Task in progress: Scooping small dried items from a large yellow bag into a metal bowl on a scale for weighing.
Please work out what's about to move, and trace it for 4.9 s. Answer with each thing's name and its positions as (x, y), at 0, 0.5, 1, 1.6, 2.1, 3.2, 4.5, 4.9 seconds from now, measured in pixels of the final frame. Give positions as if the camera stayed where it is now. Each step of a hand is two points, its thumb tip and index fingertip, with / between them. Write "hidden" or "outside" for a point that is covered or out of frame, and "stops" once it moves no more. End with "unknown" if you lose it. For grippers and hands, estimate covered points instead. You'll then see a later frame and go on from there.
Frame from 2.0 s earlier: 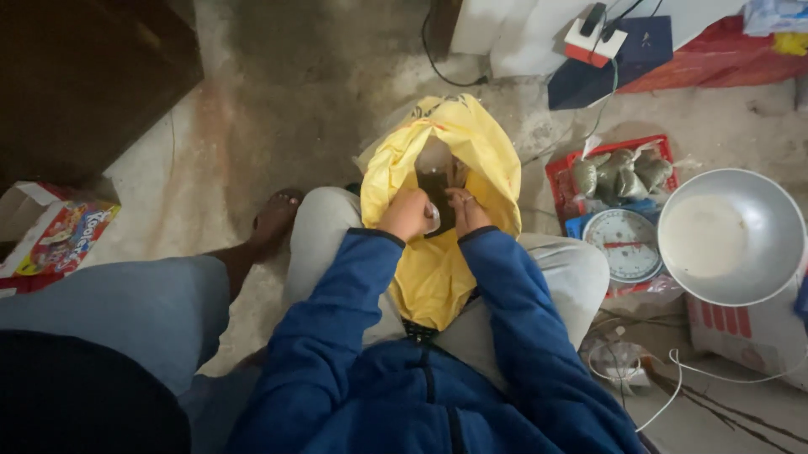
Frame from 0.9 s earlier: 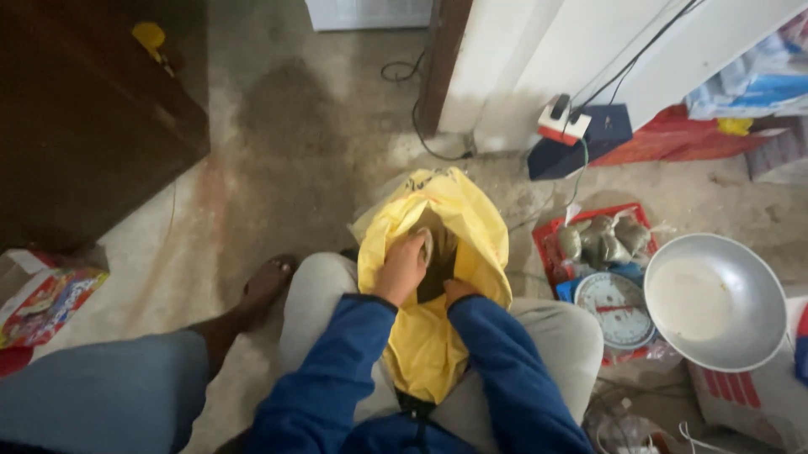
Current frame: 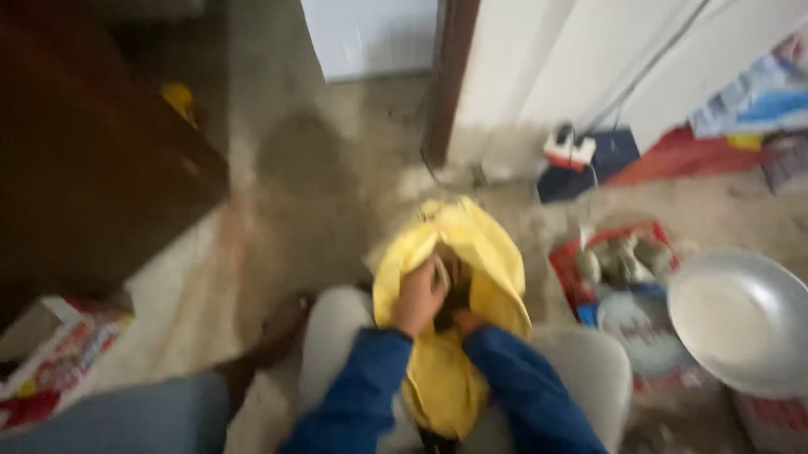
long-handled spoon: hidden hidden (443, 306) (461, 320) (468, 313) (467, 321) (483, 327) hidden
left hand: (444, 280)/(439, 261) (437, 281)/(428, 258) (441, 278)/(426, 252) (429, 280)/(428, 258) (437, 296)/(437, 276) (433, 310)/(444, 283) (430, 290)/(435, 271) (430, 290)/(434, 267)
right hand: (456, 324)/(457, 316) (446, 325)/(441, 313) (462, 311)/(449, 304) (483, 336)/(482, 333) (505, 351)/(498, 345) (500, 352)/(492, 338) (516, 326)/(501, 336) (452, 326)/(448, 320)

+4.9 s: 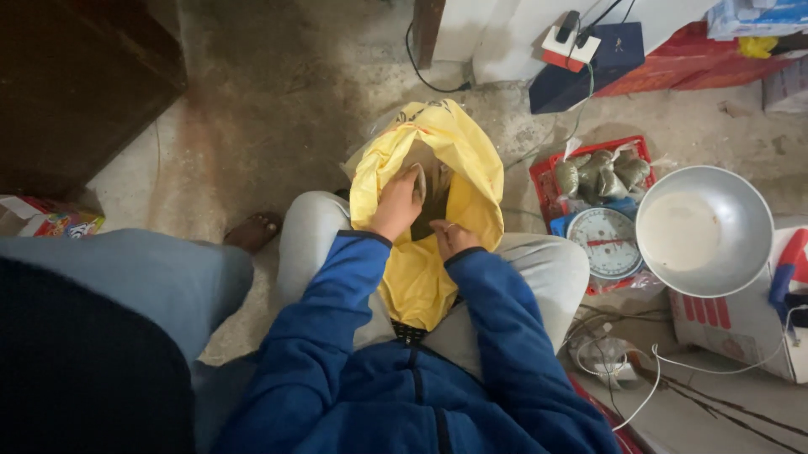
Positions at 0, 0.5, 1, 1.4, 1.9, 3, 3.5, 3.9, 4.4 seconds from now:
long-handled spoon: hidden hidden hidden hidden (434, 212) (463, 221) (449, 220) (443, 216) (458, 216)
small clear plastic bag: (418, 183) (417, 184) (418, 180) (421, 169) (422, 165) (424, 189) stops
left hand: (416, 190)/(421, 166) (416, 190)/(421, 169) (413, 186)/(421, 164) (417, 183)/(418, 156) (417, 174)/(411, 144) (430, 200)/(434, 176) (425, 207)/(435, 180) (426, 208)/(433, 179) (427, 202)/(428, 174)
right hand: (436, 227)/(432, 221) (438, 237)/(435, 229) (437, 236)/(437, 227) (442, 222)/(433, 215) (450, 228)/(449, 215) (501, 263)/(495, 247) (477, 248)/(473, 243) (451, 243)/(459, 246) (482, 239)/(486, 258)

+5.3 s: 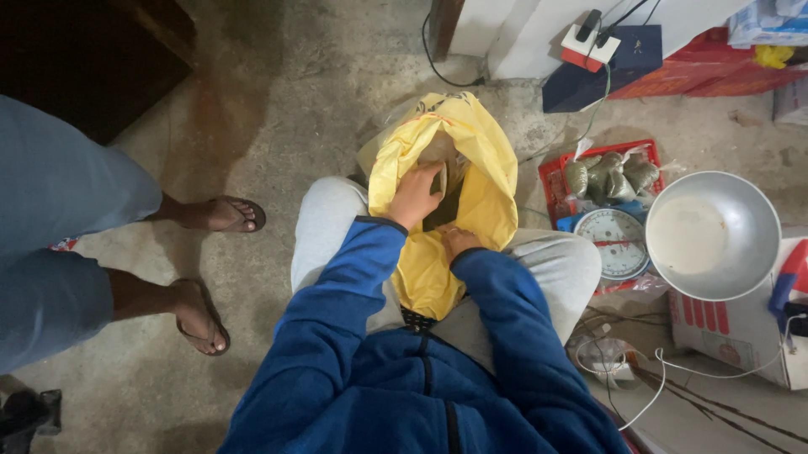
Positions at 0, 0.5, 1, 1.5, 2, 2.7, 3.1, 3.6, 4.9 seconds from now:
long-handled spoon: hidden hidden (433, 217) (449, 217) (476, 213) (474, 201) (475, 197) (459, 223) hidden
small clear plastic bag: (438, 180) (438, 175) (439, 164) (437, 160) (436, 170) (439, 179) (441, 181) (437, 165) (438, 161)
left hand: (443, 192)/(444, 164) (446, 188)/(444, 159) (447, 178)/(439, 147) (441, 173)/(437, 144) (435, 175)/(443, 153) (449, 190)/(451, 164) (448, 188)/(448, 162) (443, 175)/(438, 147) (445, 173)/(439, 145)
right hand: (441, 238)/(441, 233) (443, 237)/(444, 226) (436, 222)/(439, 217) (456, 231)/(458, 223) (492, 243)/(497, 230) (495, 233)/(496, 217) (494, 230)/(492, 211) (471, 233)/(477, 242) (433, 207)/(434, 200)

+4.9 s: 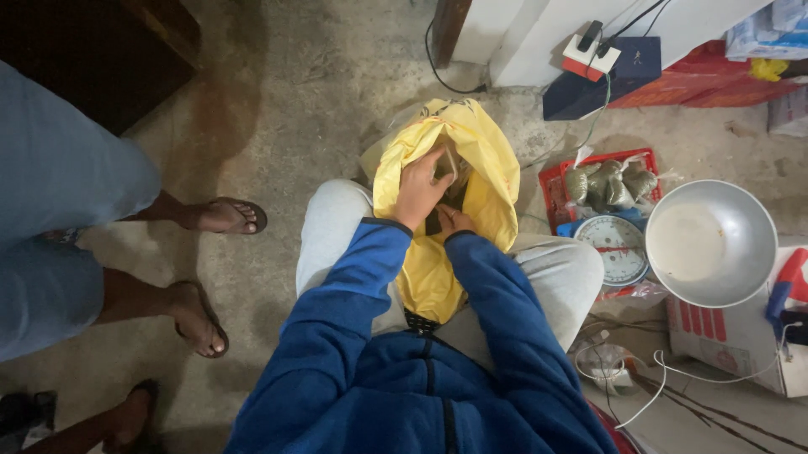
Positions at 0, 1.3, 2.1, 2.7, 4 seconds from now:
long-handled spoon: hidden (484, 232) (475, 204) (471, 225) hidden
small clear plastic bag: (444, 165) (446, 176) (448, 182) (440, 174) (439, 169)
left hand: (451, 177)/(445, 149) (455, 188)/(451, 158) (456, 195)/(447, 169) (439, 173)/(442, 153) (447, 169)/(445, 158)
right hand: (437, 211)/(438, 204) (499, 269)/(503, 250) (487, 240)/(489, 221) (484, 254)/(489, 246) (435, 219)/(435, 211)

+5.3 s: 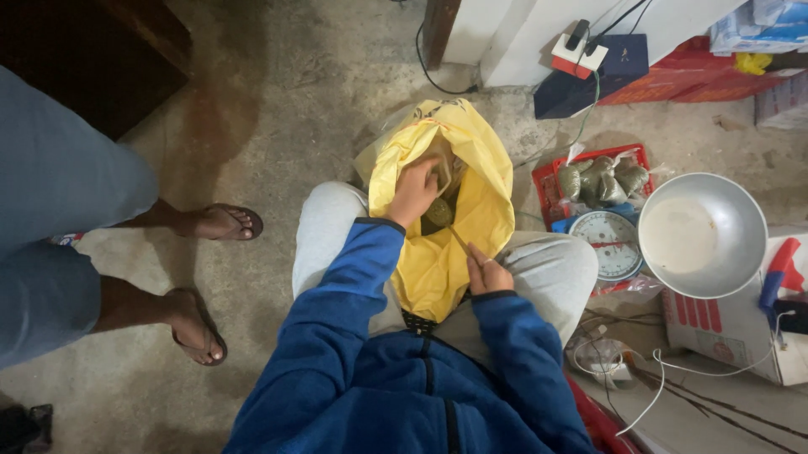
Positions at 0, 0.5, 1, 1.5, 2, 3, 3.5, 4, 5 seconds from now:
long-handled spoon: (453, 231) (483, 220) (469, 209) (471, 203) (448, 228) hidden hidden (445, 213) (483, 227)
small clear plastic bag: (439, 173) (443, 180) (443, 182) (437, 178) (432, 190) (436, 167) (437, 166) (441, 166) (441, 173)
left hand: (436, 178)/(442, 163) (437, 180)/(446, 165) (441, 196)/(455, 170) (433, 186)/(441, 164) (428, 196)/(432, 196) (449, 173)/(435, 152) (449, 171)/(435, 152) (454, 173)/(441, 154) (453, 181)/(440, 159)
right hand: (468, 260)/(471, 244) (502, 257)/(504, 238) (483, 240)/(485, 223) (486, 238)/(484, 218) (463, 245)/(461, 235) (435, 214)/(435, 208) (439, 210)/(439, 199) (448, 221)/(450, 209) (499, 262)/(501, 242)

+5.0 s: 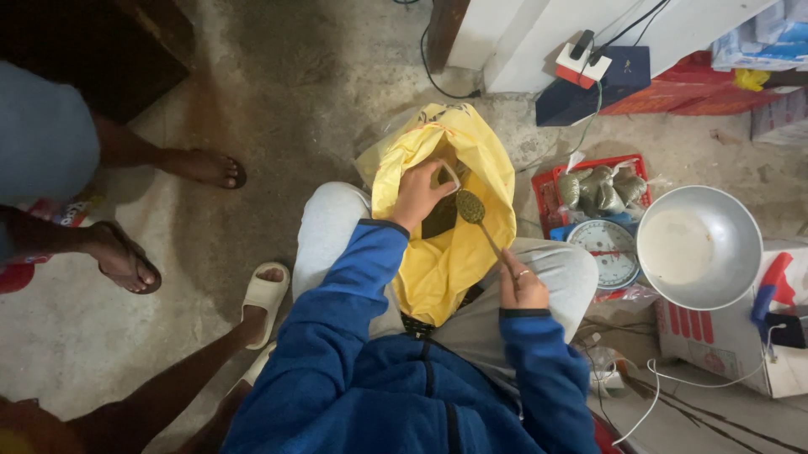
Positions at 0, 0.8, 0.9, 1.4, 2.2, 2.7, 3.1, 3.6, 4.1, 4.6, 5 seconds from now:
long-handled spoon: (485, 232) (474, 219) (472, 217) (474, 216) hidden hidden hidden hidden hidden (445, 213) (454, 232)
left hand: (457, 185)/(444, 163) (445, 202)/(449, 183) (442, 203)/(449, 182) (447, 202)/(449, 184) (434, 183)/(446, 179) (430, 175)/(439, 159) (431, 177)/(438, 160) (432, 181)/(444, 179) (438, 199)/(449, 186) (441, 188)/(453, 167) (440, 186)/(448, 169)
right hand: (500, 267)/(503, 248) (491, 253)/(495, 236) (489, 252)/(492, 235) (490, 247)/(490, 230) (454, 245)/(453, 244) (437, 233)/(434, 226) (427, 241)/(432, 221) (428, 223)/(428, 219) (429, 223)/(430, 225) (449, 218)/(448, 204) (466, 253)/(465, 239)

